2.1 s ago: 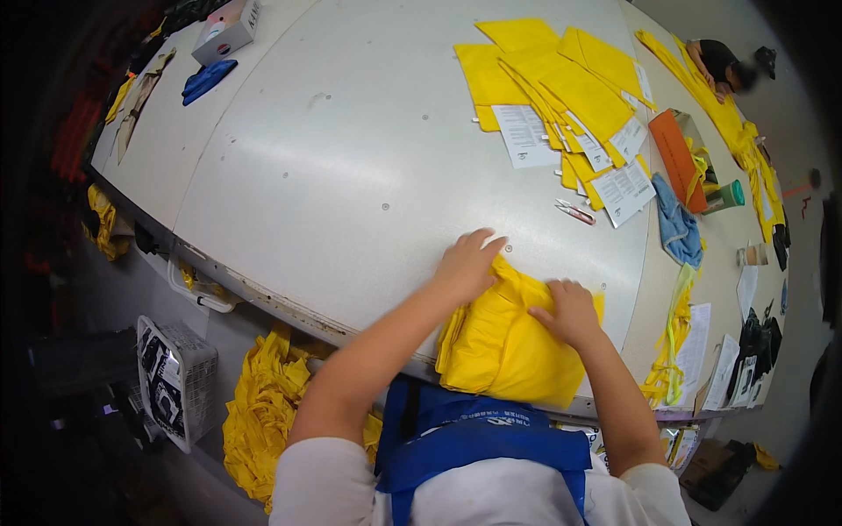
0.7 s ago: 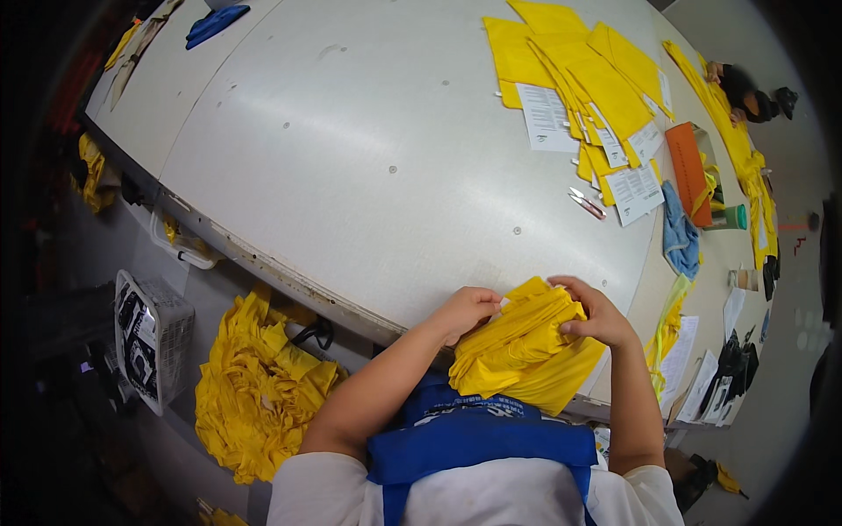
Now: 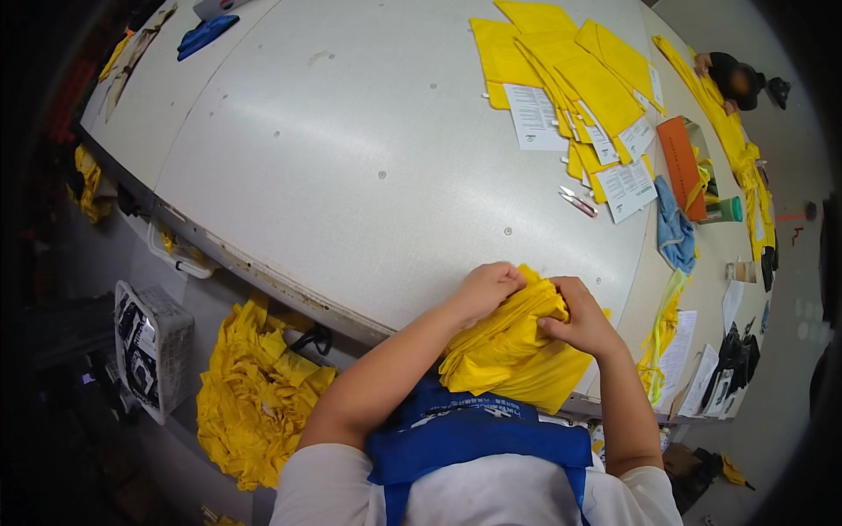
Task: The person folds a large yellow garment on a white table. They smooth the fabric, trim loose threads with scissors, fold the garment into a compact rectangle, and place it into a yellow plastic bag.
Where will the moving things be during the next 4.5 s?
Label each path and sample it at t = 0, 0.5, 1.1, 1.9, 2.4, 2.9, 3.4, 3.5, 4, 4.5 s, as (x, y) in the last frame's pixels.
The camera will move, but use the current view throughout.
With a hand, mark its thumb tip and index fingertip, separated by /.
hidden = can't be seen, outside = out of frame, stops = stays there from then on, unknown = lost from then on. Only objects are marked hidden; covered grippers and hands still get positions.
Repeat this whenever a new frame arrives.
yellow plastic bag with printed front: (553, 372) (556, 375) (559, 380) (560, 376) (552, 372) (550, 369) (546, 356) (547, 351) (575, 309) (584, 317)
folded yellow garment: (500, 342) (511, 341) (516, 349) (511, 341) (500, 343) (503, 346) (492, 336) (494, 332) (518, 302) (528, 299)
left hand: (515, 284)/(524, 283) (506, 326)/(504, 321) (502, 335)/(498, 327) (503, 310)/(499, 310) (503, 279)/(502, 270) (503, 285)/(501, 284) (460, 316)/(459, 311) (455, 320)/(458, 319) (483, 293)/(486, 296) (488, 322)/(484, 297)
right hand: (545, 324)/(547, 287) (560, 320)/(552, 289) (564, 326)/(555, 299) (556, 302)/(547, 279) (539, 306)/(530, 288) (532, 289)/(540, 265) (520, 269)/(535, 258) (521, 283)/(535, 256) (509, 349)/(519, 317) (524, 336)/(544, 311)

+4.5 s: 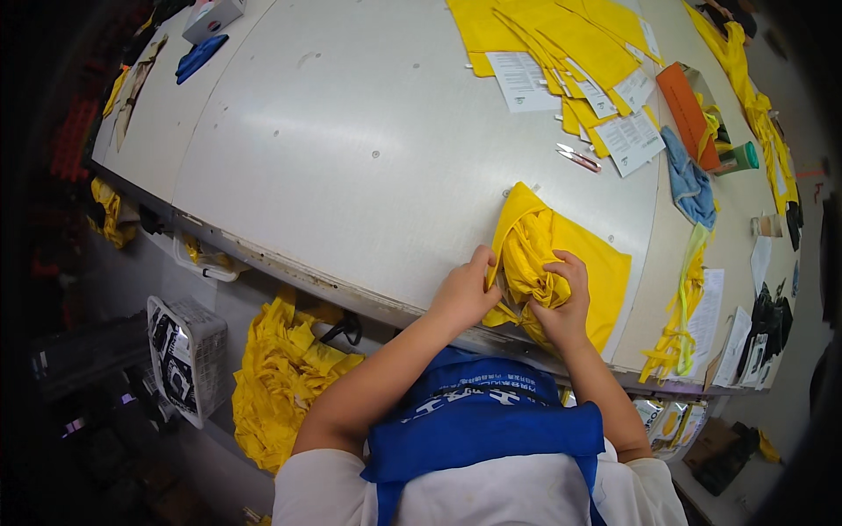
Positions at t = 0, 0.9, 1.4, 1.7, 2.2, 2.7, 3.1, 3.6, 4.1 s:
yellow plastic bag with printed front: (592, 274) (570, 267) (562, 266) (557, 270) (541, 271) (548, 277) (544, 284) stops
folded yellow garment: (530, 259) (541, 242) hidden hidden hidden hidden hidden hidden hidden
left hand: (493, 287)/(487, 262) (490, 293)/(481, 271) (475, 270)/(471, 244) (493, 271)/(490, 260) (486, 279)/(478, 265) (512, 284)/(504, 273) (501, 280)/(497, 264) (497, 286)/(495, 263) (501, 279)/(494, 265)
right hand: (531, 299)/(547, 269) (500, 292)/(502, 273) (492, 290)/(500, 244) (485, 307)/(490, 260) (504, 315)/(521, 267) (517, 327)/(524, 307) (485, 350)/(483, 345) (480, 343)/(482, 339) (495, 334)/(497, 331)

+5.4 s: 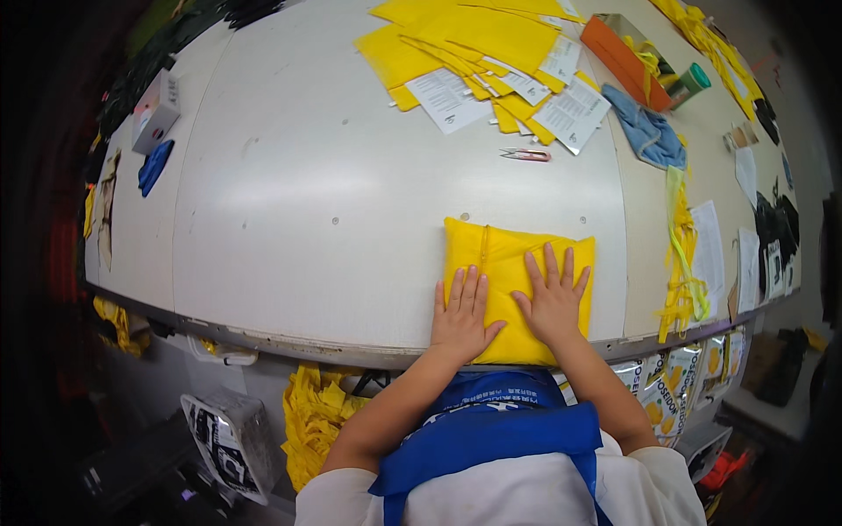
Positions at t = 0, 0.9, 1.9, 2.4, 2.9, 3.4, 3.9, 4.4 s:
yellow plastic bag with printed front: (516, 289) (651, 431) hidden hidden hidden hidden hidden hidden
large yellow hooded raincoat: hidden hidden hidden (333, 438) (322, 469) (274, 465) (152, 476) hidden
left hand: (501, 323)/(483, 278) (603, 453)/(623, 405) (420, 422)/(411, 412) (351, 428)/(340, 432) (358, 480)/(357, 478) (324, 484)/(330, 471) outside/(134, 515) unknown
right hand: (517, 294)/(531, 257) (650, 479)/(658, 465) (535, 407)/(533, 394) (493, 394)/(491, 387) (330, 453)/(323, 425) (237, 468)/(227, 458) unknown

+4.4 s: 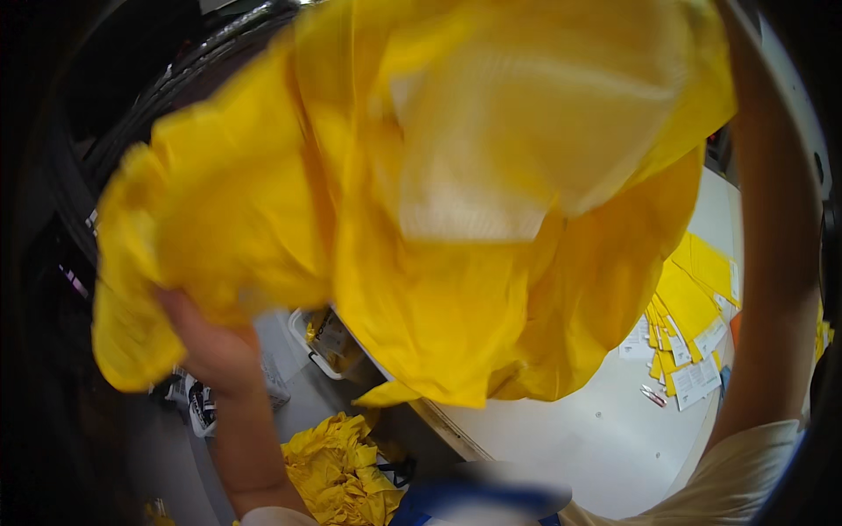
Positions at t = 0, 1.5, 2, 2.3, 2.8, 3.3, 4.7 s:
large yellow hooded raincoat: (441, 197) (574, 282) (582, 289) (589, 284) (590, 285) (586, 303) (591, 317)
left hand: (164, 274)/(168, 231) (469, 401)/(475, 389) (482, 363)/(501, 355) (514, 377)/(528, 379) (516, 380)/(527, 375) (481, 429)/(483, 410) (476, 359)/(471, 352)
right hand: outside (563, 410)/(578, 373) (570, 435)/(571, 416) (529, 428)/(547, 388) (551, 440)/(569, 406) (617, 438)/(616, 429) (526, 462)/(534, 452)

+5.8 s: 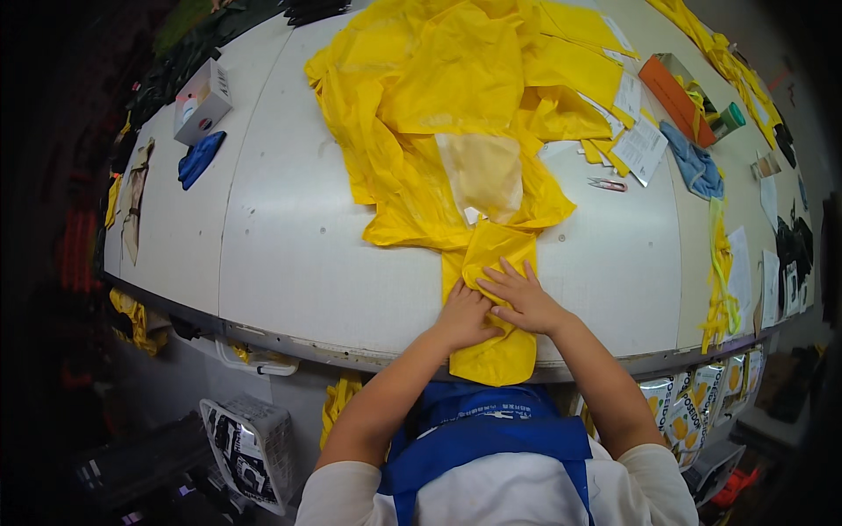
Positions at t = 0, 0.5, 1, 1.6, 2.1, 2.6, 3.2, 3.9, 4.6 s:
large yellow hooded raincoat: (460, 145) (452, 148) (451, 142) (447, 134) (447, 131) (443, 127) (442, 123) (442, 111) (441, 146)
left hand: (493, 328)/(494, 299) (490, 322)/(492, 277) (477, 311)/(473, 281) (492, 328)/(494, 304) (487, 286)/(481, 279) (486, 293)/(490, 280) (486, 260)/(482, 255) (464, 239)/(464, 222) (442, 303)/(446, 286)
right hand: (504, 308)/(487, 288) (542, 331)/(523, 306) (511, 280)/(522, 274) (507, 293)/(501, 274) (502, 299)/(500, 289) (512, 237)/(510, 225) (510, 263)/(506, 250) (522, 238)/(518, 224) (513, 297)/(512, 279)

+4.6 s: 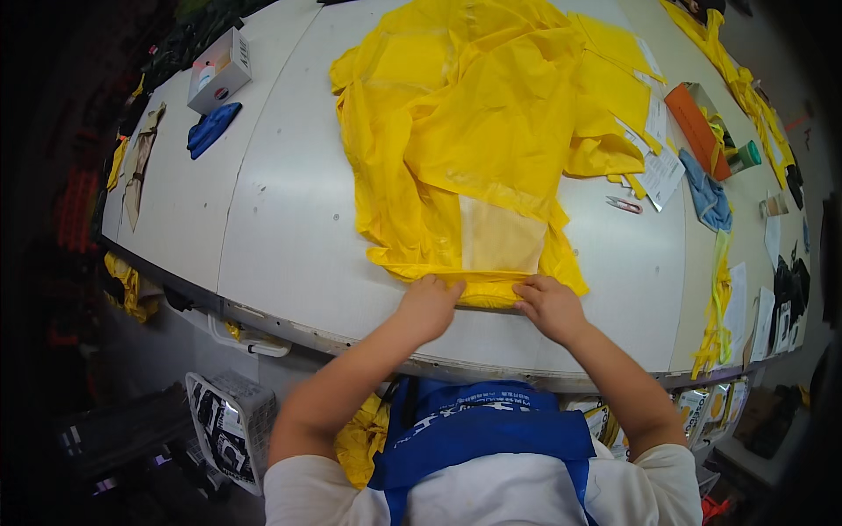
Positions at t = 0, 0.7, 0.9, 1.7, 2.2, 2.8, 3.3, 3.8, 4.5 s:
large yellow hooded raincoat: (467, 147) (469, 153) (470, 155) (466, 160) (471, 157) (472, 154) (469, 154) (475, 151) (481, 158)
left hand: (451, 305)/(457, 288) (498, 304)/(495, 302) (494, 298)/(491, 300) (492, 301)/(488, 305) (373, 352)/(371, 338) (526, 313)/(528, 295) (522, 307)/(525, 286) (533, 301)/(528, 297) (450, 286)/(446, 281)
right hand: (521, 305)/(523, 287) (514, 313)/(516, 295) (513, 314)/(515, 297) (510, 317)/(511, 294) (509, 317)/(511, 292) (554, 305)/(550, 284) (590, 322)/(589, 324) (543, 309)/(544, 302) (548, 298)/(553, 278)

